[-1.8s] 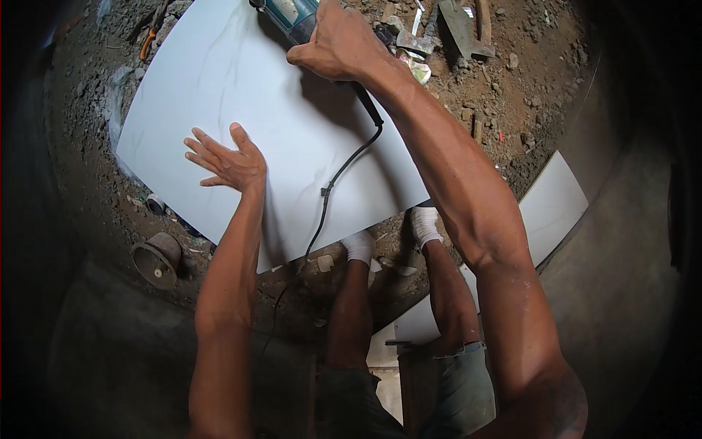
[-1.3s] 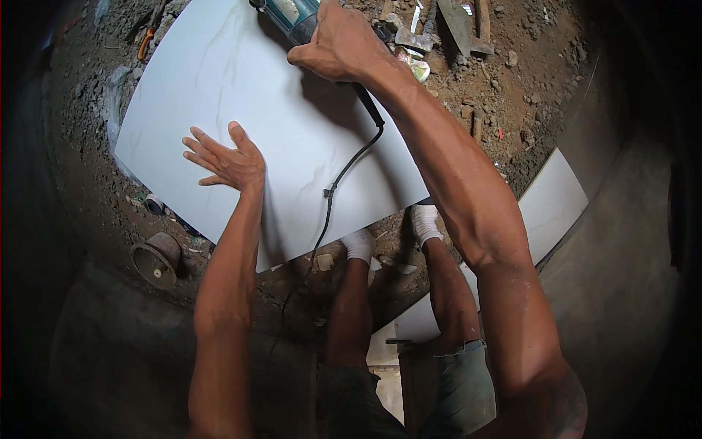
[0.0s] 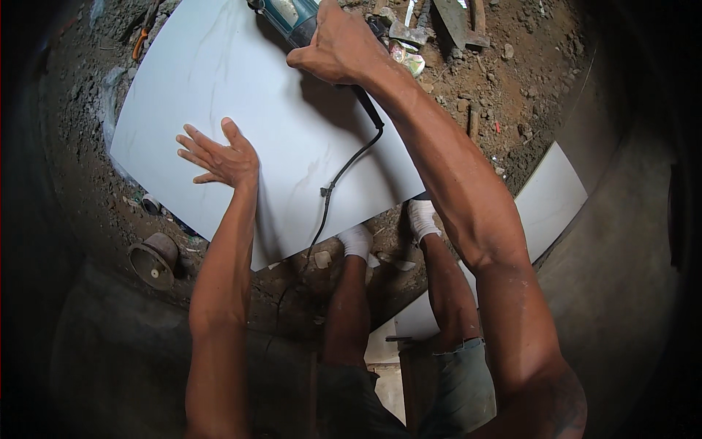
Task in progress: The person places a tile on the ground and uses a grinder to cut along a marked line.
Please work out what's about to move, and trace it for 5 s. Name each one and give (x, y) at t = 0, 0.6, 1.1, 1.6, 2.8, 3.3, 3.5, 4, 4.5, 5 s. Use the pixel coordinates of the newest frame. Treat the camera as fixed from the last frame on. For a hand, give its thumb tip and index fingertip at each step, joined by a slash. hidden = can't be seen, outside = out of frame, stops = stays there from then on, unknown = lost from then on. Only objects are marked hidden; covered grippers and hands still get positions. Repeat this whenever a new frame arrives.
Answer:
teal corded angle grinder: (294, 18) (287, 25) (299, 24) (301, 28) (306, 35) (299, 28) (293, 24) stops
right hand: (304, 45)/(321, 30) (310, 53)/(330, 36) (313, 57)/(336, 30) (314, 62)/(333, 37) (319, 72)/(349, 45) (311, 71)/(338, 37) (312, 63)/(340, 28) (307, 63)/(334, 25) (314, 66)/(336, 34) (310, 65)/(335, 35)

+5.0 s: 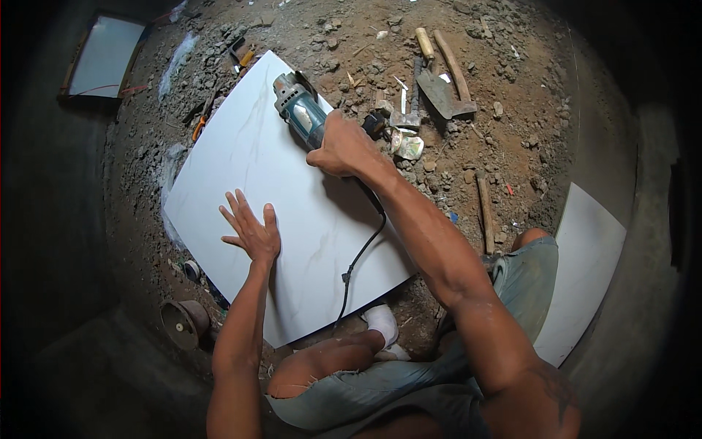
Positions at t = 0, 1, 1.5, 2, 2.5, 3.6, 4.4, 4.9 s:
teal corded angle grinder: (306, 119) (310, 121) (311, 122) (315, 126) (317, 129) (322, 133) (325, 137) (326, 139)
right hand: (319, 152)/(340, 128) (328, 157)/(345, 133) (324, 158)/(345, 134) (329, 161)/(350, 136) (336, 167)/(354, 138) (340, 171)/(357, 143) (341, 172)/(360, 148) (342, 176)/(362, 149)

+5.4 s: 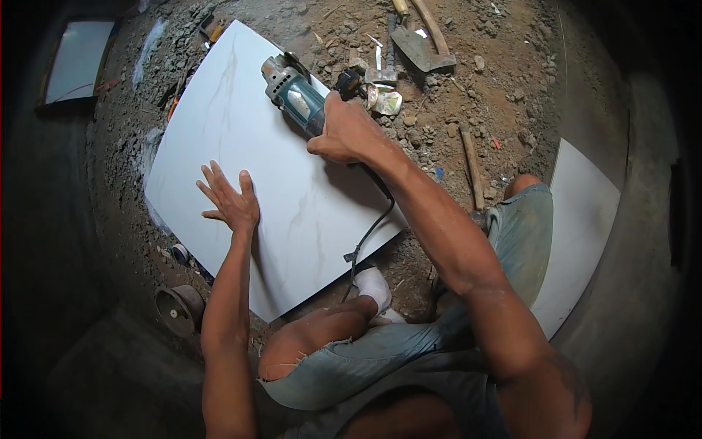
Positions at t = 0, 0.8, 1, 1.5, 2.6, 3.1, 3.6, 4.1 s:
teal corded angle grinder: (302, 102) (303, 107) (302, 105) (307, 109) (311, 113) (314, 116) (318, 119) (323, 122)
right hand: (324, 139)/(341, 110) (327, 142)/(345, 106) (325, 142)/(343, 108) (327, 145)/(345, 117) (334, 150)/(349, 122) (335, 153)/(352, 124) (341, 155)/(356, 128) (344, 160)/(359, 131)

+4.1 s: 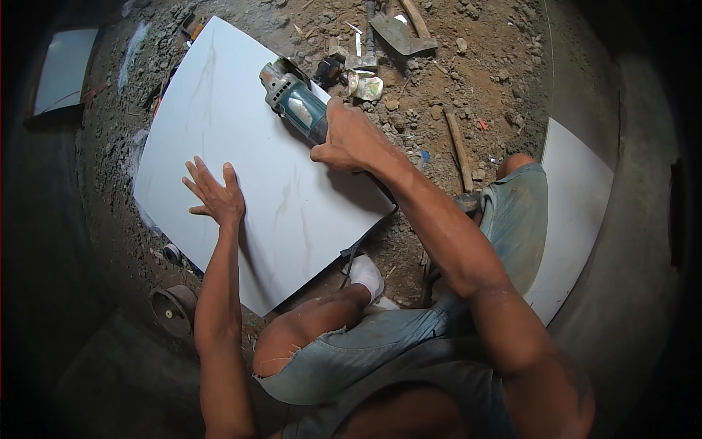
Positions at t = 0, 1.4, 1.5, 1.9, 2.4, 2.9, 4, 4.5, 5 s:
teal corded angle grinder: (304, 110) (311, 117) (311, 118) (315, 119) (317, 123) (321, 125) (330, 133) (329, 135) (335, 138)
right hand: (326, 146)/(340, 118) (332, 154)/(345, 125) (332, 155)/(346, 125) (334, 156)/(350, 129) (336, 159)/(353, 131) (341, 161)/(356, 135) (351, 172)/(364, 144) (349, 173)/(363, 143) (354, 179)/(369, 147)

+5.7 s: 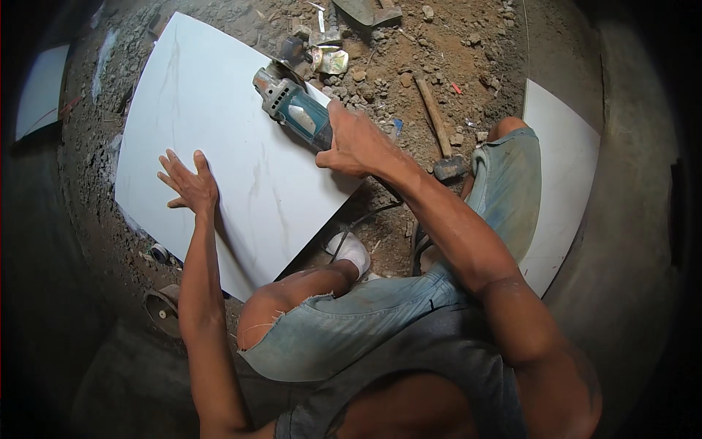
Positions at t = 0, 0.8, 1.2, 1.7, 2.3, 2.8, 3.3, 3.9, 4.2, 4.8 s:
teal corded angle grinder: (304, 114) (310, 118) (313, 120) (316, 123) (315, 122) (314, 125) (314, 125) (320, 130) stops
right hand: (328, 153)/(339, 124) (332, 156)/(345, 128) (335, 159)/(349, 131) (338, 163)/(351, 135) (337, 162)/(350, 134) (335, 163)/(349, 133) (336, 162)/(349, 132) (343, 170)/(355, 140) stops

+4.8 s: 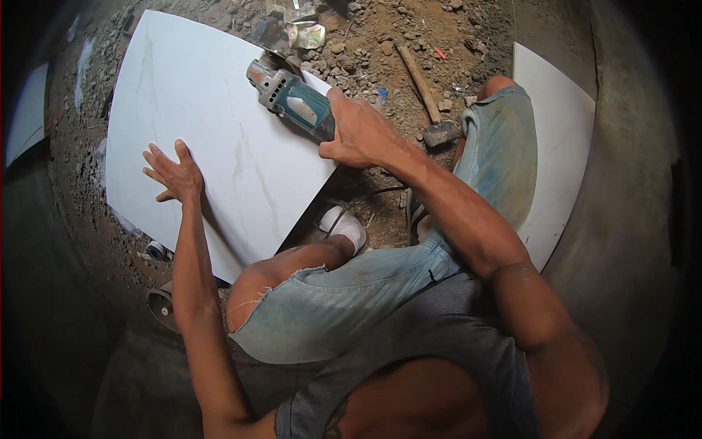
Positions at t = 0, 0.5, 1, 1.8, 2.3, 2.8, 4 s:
teal corded angle grinder: (303, 105) (309, 105) (310, 108) (316, 112) (314, 114) (316, 113) (326, 120)
right hand: (330, 142)/(342, 113) (333, 143)/(345, 113) (335, 144)/(347, 111) (342, 149)/(353, 117) (341, 151)/(353, 120) (342, 150)/(353, 116) (353, 155)/(364, 124)

